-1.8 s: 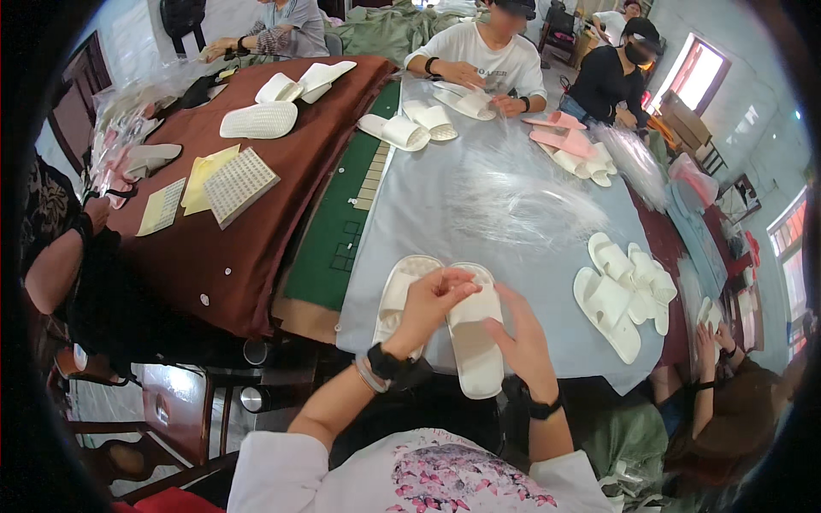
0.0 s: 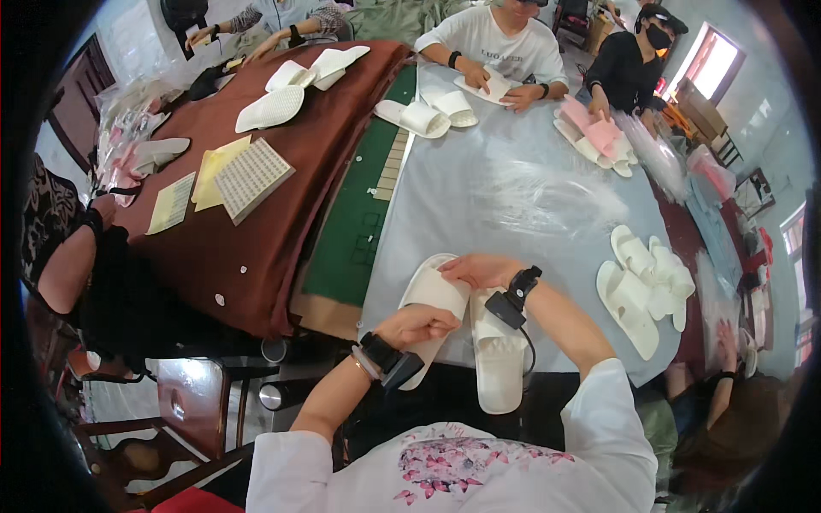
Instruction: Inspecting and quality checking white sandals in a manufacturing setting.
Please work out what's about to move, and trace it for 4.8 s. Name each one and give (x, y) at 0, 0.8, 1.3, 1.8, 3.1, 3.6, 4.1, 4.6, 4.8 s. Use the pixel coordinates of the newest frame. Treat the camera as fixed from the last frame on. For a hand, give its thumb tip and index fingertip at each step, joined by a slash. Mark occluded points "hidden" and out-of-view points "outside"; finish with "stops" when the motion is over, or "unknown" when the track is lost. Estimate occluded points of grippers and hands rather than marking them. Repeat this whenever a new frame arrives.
left hand: (454, 321)/(451, 318) (468, 264)/(469, 256) (447, 248)/(450, 239) (464, 259)/(464, 260) (466, 263)/(466, 261) (469, 266)/(468, 267) stops
right hand: (444, 274)/(434, 278) (487, 247)/(475, 244) (477, 237)/(467, 234) (481, 261)/(477, 256) (482, 264)/(480, 252) (486, 263)/(482, 262) (489, 263)/(481, 265) (484, 267)/(476, 265) (482, 267)/(475, 265)

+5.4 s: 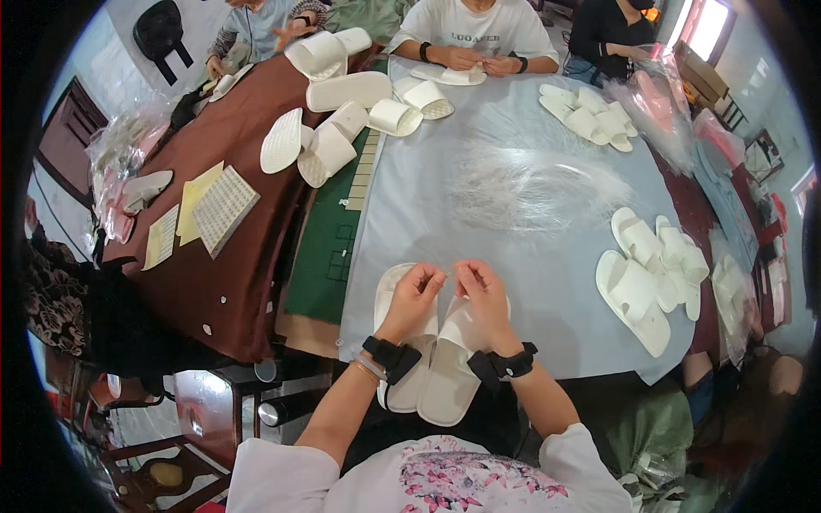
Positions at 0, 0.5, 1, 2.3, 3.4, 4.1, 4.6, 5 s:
right hand: (459, 272)/(453, 270) (459, 270)/(453, 268) (466, 267)/(461, 265) stops

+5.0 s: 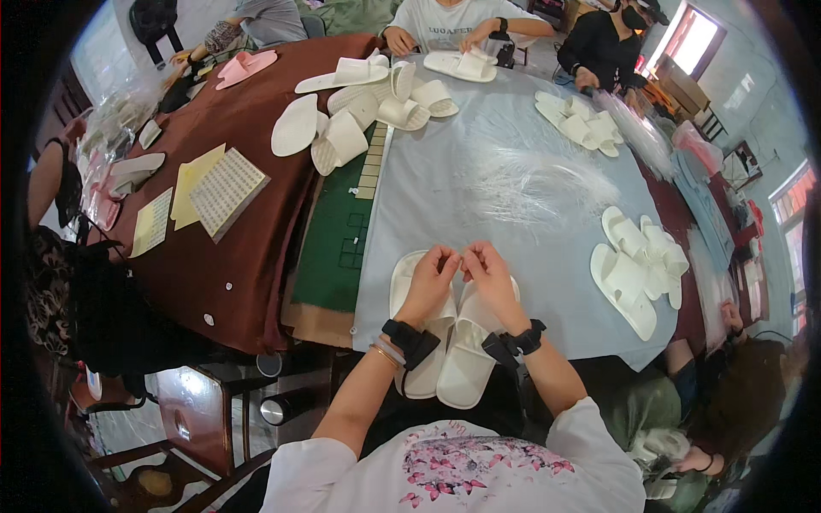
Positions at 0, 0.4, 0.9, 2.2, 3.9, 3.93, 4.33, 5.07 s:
left hand: (457, 259)/(457, 261) (457, 258)/(457, 260) (455, 257)/(454, 260) (455, 258)/(457, 262) (453, 259)/(453, 263) (453, 259)/(453, 262) (451, 259)/(451, 264) (444, 253)/(445, 249)
right hand: (477, 249)/(474, 247) (474, 249)/(472, 248) (472, 251)/(469, 249) (470, 256)/(469, 251) (466, 260)/(460, 255) (465, 260)/(460, 255) (463, 261)/(457, 259) (459, 260)/(456, 248)

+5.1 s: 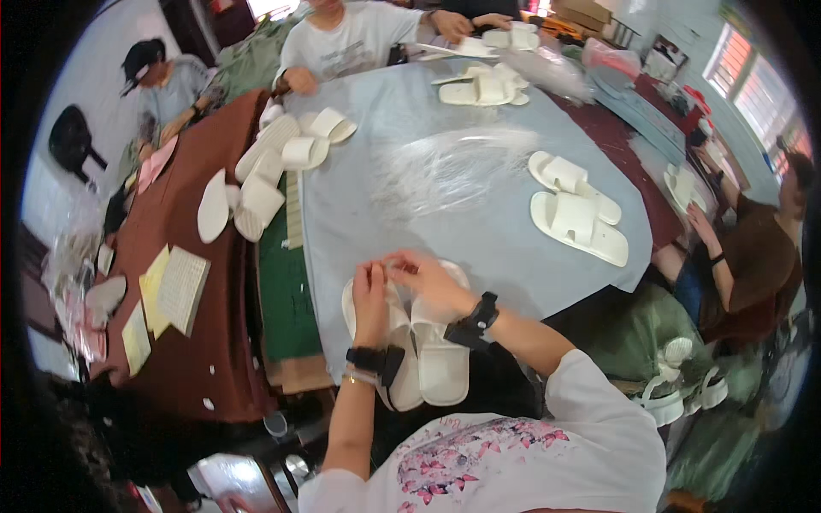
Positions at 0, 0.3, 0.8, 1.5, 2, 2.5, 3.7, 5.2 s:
white slide sandal: (389, 344) (389, 344) (396, 337) (591, 216) stops
white slide sandal: (441, 336) (441, 336) (449, 321) (627, 209) stops
white slide sandal: (214, 205) (214, 205) (214, 205) (214, 205) (214, 205) (214, 205) (427, 294) (443, 254)
white slide sandal: (259, 200) (259, 200) (259, 200) (259, 200) (259, 200) (259, 200) (339, 304) (371, 298)
left hand: (379, 267)/(380, 264) (317, 307)/(302, 294) (392, 362)/(367, 342) (352, 472)/(377, 461) (320, 503)/(346, 491) (294, 256)/(292, 247) (361, 343)/(341, 319) (390, 341)/(350, 311)
right hand: (393, 270)/(388, 259) (456, 268)/(450, 256) (424, 353)/(419, 324) (624, 249)/(620, 240) (688, 488)/(679, 490) (489, 356)/(481, 355) (456, 333)/(438, 298) (497, 267)/(497, 235)

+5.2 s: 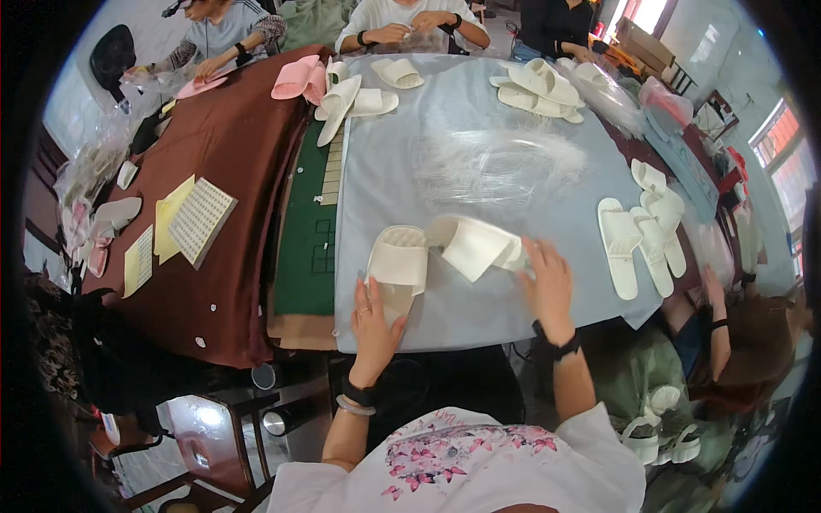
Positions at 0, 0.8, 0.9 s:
white slide sandal: (477, 245) (467, 279) (467, 279)
left hand: (401, 319)/(370, 280) (421, 345)/(408, 314) (421, 343)/(409, 311)
right hand: (523, 271)/(533, 240) (496, 212)/(506, 211) (496, 213)/(506, 212)

